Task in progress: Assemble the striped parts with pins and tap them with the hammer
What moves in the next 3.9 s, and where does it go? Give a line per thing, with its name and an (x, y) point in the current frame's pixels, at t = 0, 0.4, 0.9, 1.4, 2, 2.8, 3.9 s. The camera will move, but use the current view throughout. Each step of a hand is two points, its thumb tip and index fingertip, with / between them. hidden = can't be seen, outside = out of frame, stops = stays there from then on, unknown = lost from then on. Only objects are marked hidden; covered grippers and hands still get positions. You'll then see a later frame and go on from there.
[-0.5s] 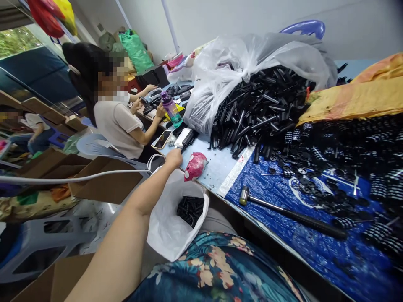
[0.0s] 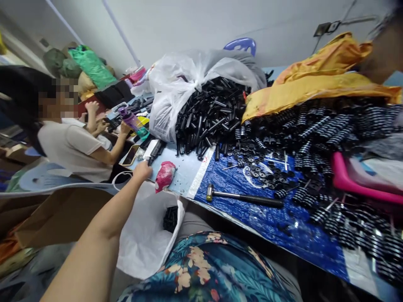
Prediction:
small hammer with yellow tip: (242, 198) (242, 198) (242, 198) (242, 198) (242, 198) (242, 198) (226, 180)
black plastic holder: hidden hidden hidden (206, 158) (214, 168) (216, 167) (204, 174)
striped roller with pin: hidden hidden hidden (352, 147) (254, 173) (220, 181) (206, 176)
left hand: (151, 167)/(149, 166) (154, 160)/(150, 159) (200, 147)/(196, 152) (213, 156)/(209, 161) (218, 167)/(220, 174) (216, 165)/(222, 175) (210, 182)/(205, 178)

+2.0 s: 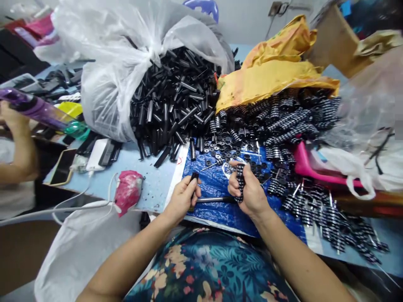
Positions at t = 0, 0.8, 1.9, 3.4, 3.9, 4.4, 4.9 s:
small hammer with yellow tip: (220, 200) (220, 200) (209, 188) (214, 197) stops
black plastic holder: (193, 178) (196, 179) (181, 183) hidden hidden hidden hidden
striped roller with pin: (240, 181) (204, 199) (184, 185) hidden hidden hidden hidden
black plastic holder: hidden hidden hidden (176, 176) (188, 171) (192, 178) (205, 186)
striped roller with pin: hidden hidden hidden (264, 146) (223, 172) (221, 188) (214, 184)
left hand: (199, 178)/(201, 183) (197, 179)/(205, 186) (189, 191)/(183, 187) (184, 174)/(180, 172) (191, 172)/(189, 173) (194, 180)/(193, 180) (218, 191)/(213, 187)
right hand: (247, 164)/(232, 165) (201, 213)/(210, 182) (214, 194)/(209, 188) (266, 153)/(262, 148) (229, 179)/(226, 170) (224, 171)/(211, 179) (222, 176)/(212, 169)

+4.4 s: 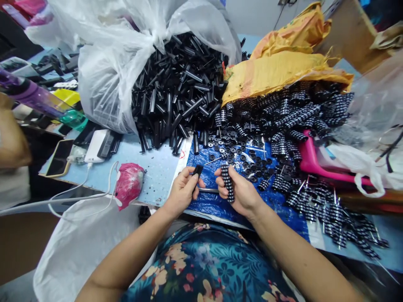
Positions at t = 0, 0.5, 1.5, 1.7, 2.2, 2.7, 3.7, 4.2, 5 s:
small hammer with yellow tip: (215, 191) (215, 191) (215, 191) (220, 194) (210, 203) (213, 189) (228, 199) stops
black plastic holder: (197, 172) (211, 180) (199, 186) (176, 188) (182, 185) (179, 183) hidden hidden hidden
striped roller with pin: (227, 183) (220, 178) (199, 196) (178, 191) (180, 188) (181, 184) hidden hidden hidden
black plastic holder: hidden hidden hidden hidden hidden hidden hidden (173, 138) (203, 167)
striped roller with pin: hidden hidden hidden hidden hidden hidden hidden (327, 103) (245, 165)
left hand: (200, 173)/(198, 174) (225, 186)/(219, 181) (201, 190)/(200, 186) (182, 191)/(180, 187) (187, 196)/(177, 189) (186, 192)/(180, 188) (175, 146)/(170, 146) (177, 142)/(173, 142) (201, 167)/(201, 162)
right hand: (232, 165)/(217, 173) (230, 170)/(218, 163) (208, 209)/(214, 181) (224, 197)/(220, 189) (207, 207)/(202, 201) (215, 195)/(213, 192) (228, 171)/(225, 166) (317, 114)/(310, 105) (255, 165)/(253, 162)

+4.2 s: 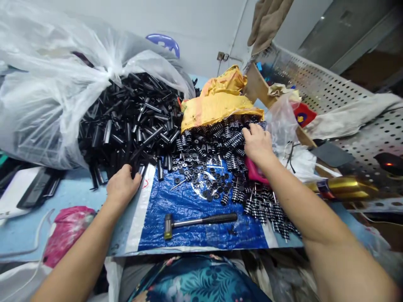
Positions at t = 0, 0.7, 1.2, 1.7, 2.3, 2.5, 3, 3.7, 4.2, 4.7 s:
small hammer with yellow tip: (200, 221) (200, 221) (200, 221) (200, 221) (200, 221) (200, 221) (198, 219) (174, 233) (188, 223) (191, 221)
black plastic holder: (134, 168) (165, 196) (166, 207) (179, 205) (173, 211) (173, 219) (152, 212) (153, 212) hidden hidden
striped roller with pin: (252, 130) (205, 185) (196, 209) (186, 202) (175, 220) (176, 223) (154, 214) (152, 216) hidden hidden
left hand: (139, 172)/(134, 172) (163, 196)/(163, 191) (170, 201)/(175, 200) (191, 210)/(186, 211) (173, 204)/(178, 209) (177, 211)/(179, 208) (158, 216)/(156, 211) (159, 217)/(150, 214) (112, 208)/(115, 201) (154, 202)/(144, 214)
right hand: (248, 138)/(243, 131) (211, 185)/(211, 182) (200, 182)/(189, 190) (192, 192)/(186, 183) (174, 240)/(179, 207) (176, 236)/(178, 208) (196, 224)/(194, 218) (172, 240)/(165, 234) (181, 226)/(181, 218) (226, 158)/(234, 153)

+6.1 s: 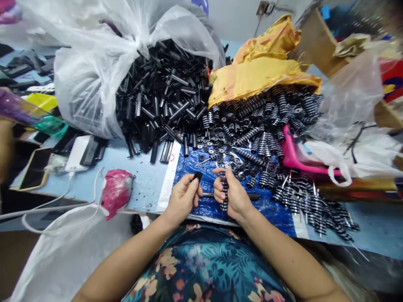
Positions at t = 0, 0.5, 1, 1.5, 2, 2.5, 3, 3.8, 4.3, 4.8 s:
small hammer with yellow tip: (213, 195) (213, 195) (213, 195) (213, 198) (197, 188) (194, 204) (211, 199) stops
black plastic holder: (196, 179) (195, 184) (200, 186) (180, 181) (175, 181) (167, 188) hidden hidden hidden hidden
striped roller with pin: (224, 191) (202, 191) (201, 196) (182, 183) (178, 183) (168, 191) hidden hidden hidden hidden
black plastic holder: hidden hidden hidden hidden hidden hidden (153, 148) (185, 175) (206, 179) (199, 178)
striped roller with pin: hidden hidden hidden hidden hidden hidden hidden (226, 179) (222, 178) (210, 188)
left hand: (201, 180)/(200, 183) (209, 190)/(204, 190) (202, 185)/(204, 185) (188, 185)/(187, 182) (183, 190)/(176, 187) (166, 202)/(159, 197) (154, 151)/(151, 152) (189, 170)/(188, 168) (220, 187)/(213, 183) (199, 174)/(207, 184)
right hand: (227, 167)/(214, 173) (200, 212)/(210, 173) (200, 209)/(207, 183) (208, 205)/(209, 186) (205, 194)/(200, 189) (207, 208)/(201, 201) (232, 173)/(231, 168) (231, 164)/(218, 171) (229, 167)/(215, 167) (205, 205)/(216, 173)

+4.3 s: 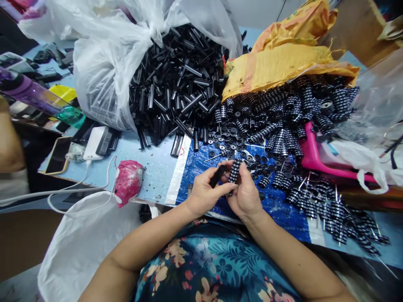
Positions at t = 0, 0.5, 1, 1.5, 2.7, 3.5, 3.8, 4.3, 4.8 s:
small hammer with yellow tip: (227, 195) (227, 195) (227, 195) (215, 181) (216, 191) stops
black plastic holder: (217, 175) (210, 173) (209, 186) (187, 177) hidden hidden hidden hidden hidden
striped roller with pin: (234, 174) (221, 184) (213, 188) (188, 179) hidden hidden hidden hidden hidden
black plastic holder: hidden hidden hidden hidden (172, 138) (164, 141) (189, 170) (203, 175) (209, 179)
striped roller with pin: hidden hidden hidden hidden hidden (239, 173) (228, 180) (211, 179) (211, 185)
left hand: (231, 183)/(224, 179) (211, 169)/(218, 180) (213, 179)/(214, 180) (192, 184)/(187, 181) (175, 143)/(172, 144) (165, 146)/(163, 142) (189, 166)/(187, 164) (220, 182)/(214, 181) (212, 175)/(214, 176)
right hand: (242, 164)/(227, 164) (215, 201)/(229, 170) (212, 211)/(222, 175) (223, 188)/(218, 182) (236, 174)/(234, 170) (245, 156)/(232, 160) (233, 159)/(220, 165) (213, 194)/(224, 158) (208, 201)/(220, 175)

